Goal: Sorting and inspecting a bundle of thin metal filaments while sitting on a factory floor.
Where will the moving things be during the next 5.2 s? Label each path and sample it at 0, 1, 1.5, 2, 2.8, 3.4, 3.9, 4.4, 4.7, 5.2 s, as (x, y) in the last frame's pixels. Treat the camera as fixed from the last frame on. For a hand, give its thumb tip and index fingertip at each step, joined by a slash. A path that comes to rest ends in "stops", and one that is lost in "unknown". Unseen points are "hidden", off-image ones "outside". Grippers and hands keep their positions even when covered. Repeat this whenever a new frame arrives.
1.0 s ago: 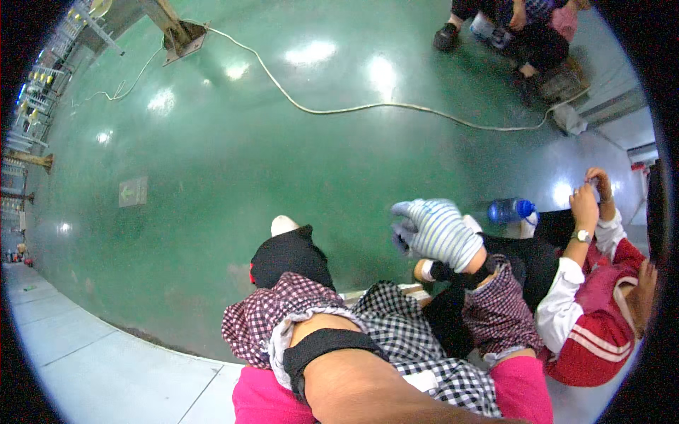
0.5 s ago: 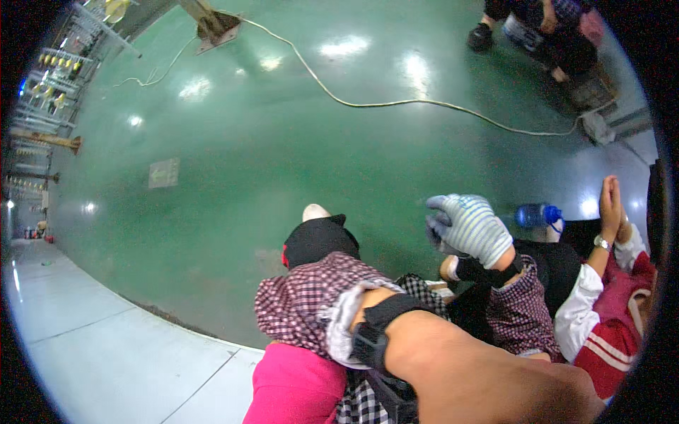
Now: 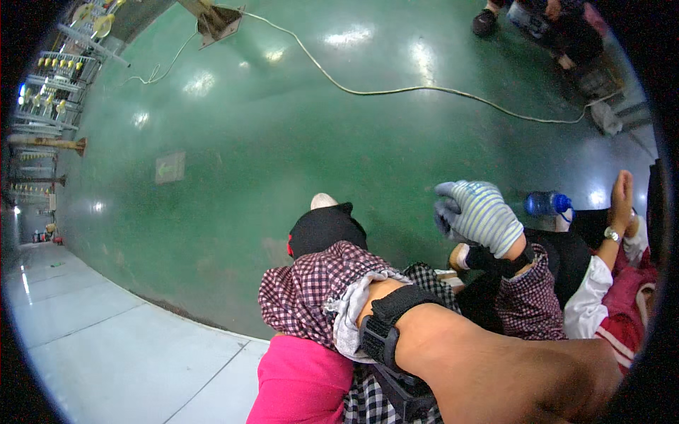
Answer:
right hand: (445, 208)/(446, 193) (436, 216)/(439, 208) (437, 217)/(439, 206) (436, 215)/(440, 206) (425, 218)/(430, 207) (422, 213)/(426, 207) (422, 218)/(428, 213) stops

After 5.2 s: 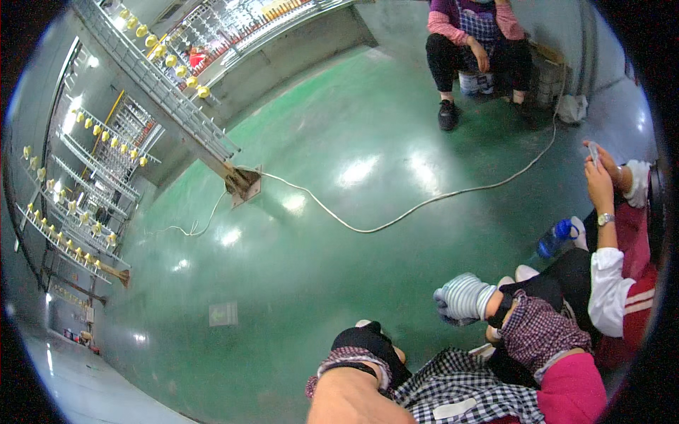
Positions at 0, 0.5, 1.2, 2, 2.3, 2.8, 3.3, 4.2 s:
left hand: outside outside outside outside outside/(412, 418) outside outside outside
right hand: (443, 311)/(448, 304) (432, 312)/(439, 304) (430, 314)/(437, 306) (437, 293)/(441, 284) (452, 290)/(458, 285) (451, 291)/(456, 284) unknown

